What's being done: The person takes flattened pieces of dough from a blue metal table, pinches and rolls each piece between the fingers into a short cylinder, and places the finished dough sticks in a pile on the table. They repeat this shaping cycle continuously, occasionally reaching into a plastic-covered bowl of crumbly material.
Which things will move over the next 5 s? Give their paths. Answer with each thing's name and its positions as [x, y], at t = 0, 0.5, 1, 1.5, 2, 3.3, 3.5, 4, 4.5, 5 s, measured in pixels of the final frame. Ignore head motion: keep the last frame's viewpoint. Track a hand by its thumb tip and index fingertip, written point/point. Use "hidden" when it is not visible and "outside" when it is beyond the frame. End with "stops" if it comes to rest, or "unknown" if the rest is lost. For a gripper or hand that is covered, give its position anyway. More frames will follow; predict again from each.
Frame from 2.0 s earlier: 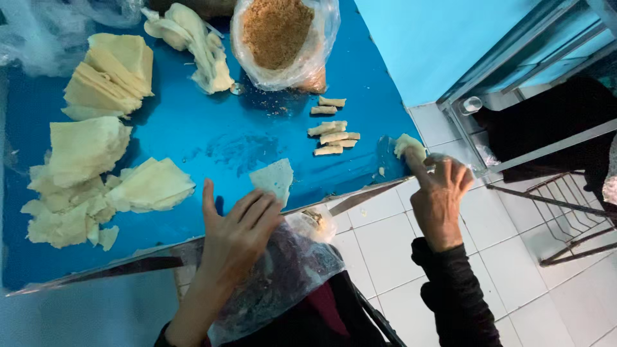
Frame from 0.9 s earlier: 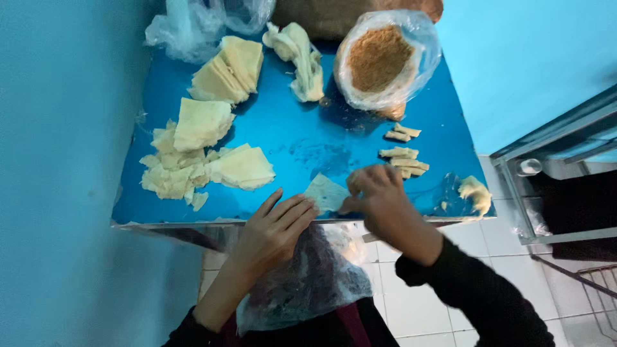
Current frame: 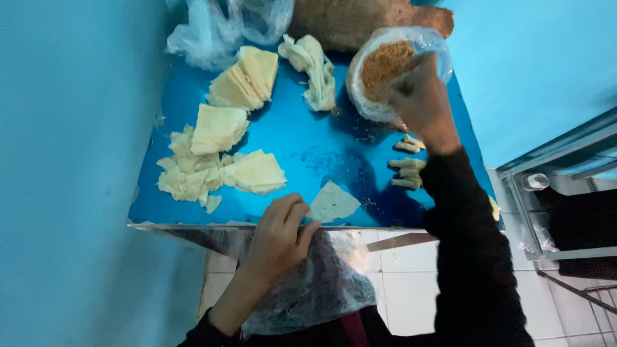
thin pale dough wrapper: [333, 203] [330, 203] [337, 200] [334, 197] [330, 192] [332, 188] [333, 188] [330, 188] [338, 174] [401, 147]
left hand: [317, 225]/[306, 210] [316, 214]/[308, 211] [330, 219]/[321, 204] [331, 221]/[333, 211] [321, 203]/[326, 193] [317, 195]/[321, 189] [320, 201]/[323, 190] [321, 211]/[317, 188] [254, 179]/[249, 150] [245, 198]/[251, 178]
right hand: [386, 88]/[411, 60] [353, 209]/[335, 181] [360, 205]/[357, 172] [358, 212]/[348, 176] [334, 199]/[319, 158] [347, 191]/[340, 156] [344, 191]/[341, 164] [354, 202]/[339, 178] [346, 177]/[344, 142] [264, 172]/[253, 138]

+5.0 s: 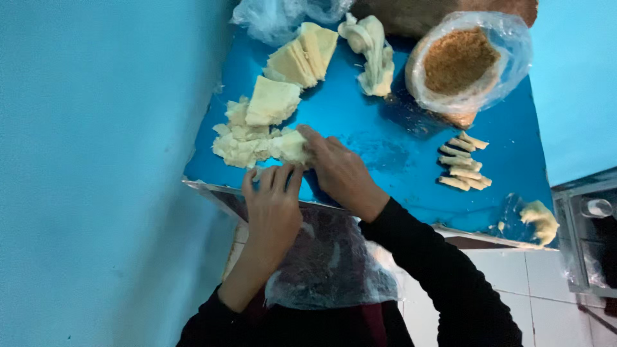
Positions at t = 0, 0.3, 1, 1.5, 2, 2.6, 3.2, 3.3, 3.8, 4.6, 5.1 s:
thin pale dough wrapper: hidden [302, 139] [382, 205] [391, 183] [397, 186] [373, 188] [378, 193] [378, 193] [376, 185] [360, 178] [360, 178]
torn strip of dough wrapper: hidden hidden hidden [354, 181] [335, 187] [267, 136] stops
left hand: [288, 184]/[297, 165] [314, 183]/[313, 157] [372, 198]/[367, 175] [345, 183]/[344, 180] [321, 174]/[328, 168] [340, 195]/[347, 181] [354, 221]/[363, 200] [356, 221]/[365, 202] [349, 213]/[371, 197] [274, 168]/[278, 155] [242, 125]/[239, 120]
right hand: [310, 161]/[305, 126] [321, 140]/[323, 111] [396, 192]/[396, 165] [410, 187]/[414, 165] [413, 179]/[418, 157] [434, 192]/[429, 161] [579, 285]/[560, 243] [571, 287]/[552, 242] [428, 204]/[395, 183] [443, 170]/[420, 157] [315, 141]/[294, 124]

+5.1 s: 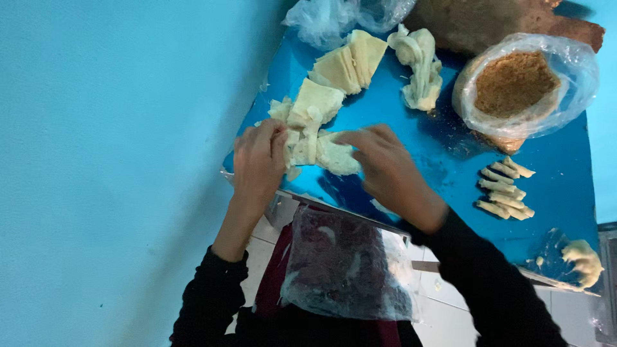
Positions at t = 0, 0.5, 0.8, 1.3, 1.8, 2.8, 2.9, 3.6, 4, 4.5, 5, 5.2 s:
thin pale dough wrapper: [382, 205] [382, 205] [382, 205] [382, 205] [382, 205] [382, 205] [382, 205] [382, 205] [382, 205] [409, 204] stops
torn strip of dough wrapper: [308, 140] [316, 142] [342, 161] [373, 185] [385, 195] [388, 181] [389, 181] [442, 175] [416, 197] [416, 203] [415, 205] [414, 199]
left hand: [285, 136]/[282, 131] [319, 145]/[315, 135] [329, 152]/[324, 152] [365, 176]/[362, 180] [382, 179]/[381, 186] [379, 189]/[380, 192] [374, 183]/[377, 190] [305, 141]/[307, 131] [341, 154]/[346, 140] [387, 226]/[403, 206] [385, 226]/[404, 207] [412, 240]/[423, 210]
right hand: [358, 161]/[340, 142] [329, 135]/[322, 93] [356, 155]/[356, 97] [383, 176]/[383, 122] [392, 173]/[394, 125] [393, 180]/[395, 128] [391, 178]/[397, 124] [452, 166]/[470, 124] [428, 189]/[446, 145] [428, 200]/[456, 166] [429, 204]/[461, 170] [433, 206]/[461, 176]

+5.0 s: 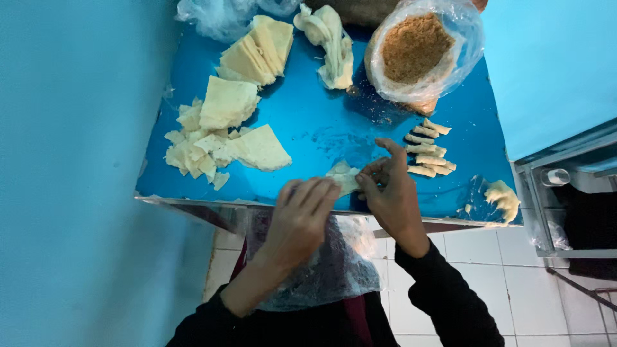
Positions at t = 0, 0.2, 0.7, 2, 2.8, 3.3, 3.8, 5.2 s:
left hand: [322, 207]/[334, 185] [351, 213]/[354, 183] [352, 222]/[351, 190] [317, 188]/[308, 180] [321, 186]/[313, 185] [332, 190]/[325, 179] [327, 199]/[337, 188] [328, 180]/[330, 174]
right hand: [358, 176]/[378, 139] [363, 177]/[380, 144] [368, 157]/[377, 124] [401, 52]/[419, 17] [355, 190]/[352, 174] [368, 182]/[370, 157] [360, 198]/[358, 162] [354, 182]/[352, 153]

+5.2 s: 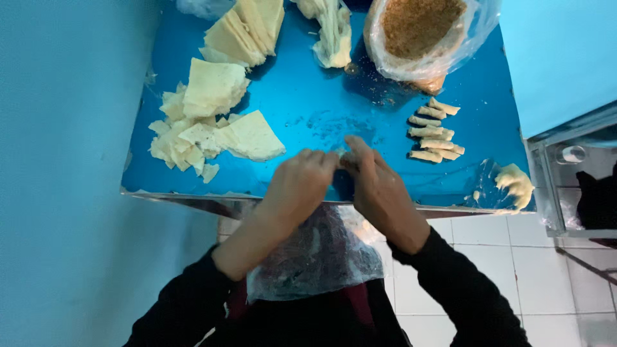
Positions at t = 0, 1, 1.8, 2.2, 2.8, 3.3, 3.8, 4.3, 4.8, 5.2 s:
thin pale dough wrapper: [342, 159] [341, 153] [433, 132] stops
thin pale dough wrapper: hidden hidden [253, 135] [242, 127] [240, 123] [291, 94] [350, 164] [347, 182] [346, 153] [347, 160]
left hand: [325, 168]/[326, 162] [343, 172]/[332, 135] [228, 172]/[226, 157] [235, 168]/[236, 149] [230, 154]/[226, 131] [233, 156]/[237, 138] [331, 160]/[328, 154] [330, 163]/[337, 172] [322, 159]/[334, 150] [318, 167]/[314, 160]
right hand: [352, 170]/[349, 139] [367, 177]/[349, 140] [466, 121]/[490, 76] [264, 136]/[252, 93] [256, 122]/[243, 78] [307, 83]/[308, 63] [363, 145]/[349, 121] [364, 172]/[359, 135] [370, 171]/[369, 127] [384, 164]/[388, 128]

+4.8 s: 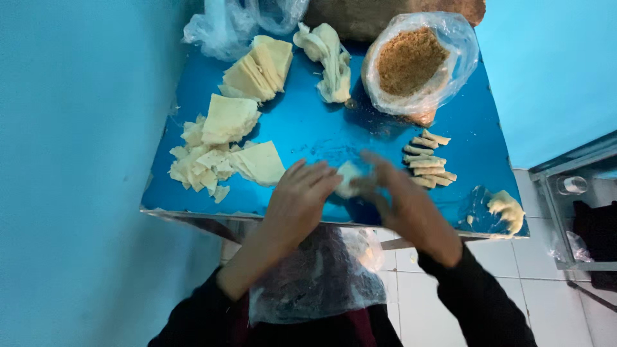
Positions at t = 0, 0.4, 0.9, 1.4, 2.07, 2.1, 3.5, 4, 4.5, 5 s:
thin pale dough wrapper: [347, 180] [348, 188] [344, 182] [351, 192] [350, 190] [351, 192] [353, 193] [345, 190] stops
peeled layer of dough wrapper: hidden hidden hidden [364, 190] [364, 161] [347, 159] [213, 172] stops
left hand: [325, 186]/[336, 178] [322, 193]/[318, 187] [333, 185]/[328, 181] [322, 182]/[324, 177] [332, 194]/[333, 183] [333, 196]/[333, 184] [339, 234]/[341, 202] [340, 230]/[341, 200] [339, 229]/[339, 198] [324, 200]/[315, 189]
right hand: [369, 197]/[367, 158] [382, 191]/[385, 159] [344, 192]/[361, 157] [374, 183]/[391, 155] [371, 153]/[385, 117] [353, 150]/[365, 112] [391, 202]/[358, 182] [373, 209]/[351, 190] [395, 66]/[401, 49] [393, 65]/[415, 26]

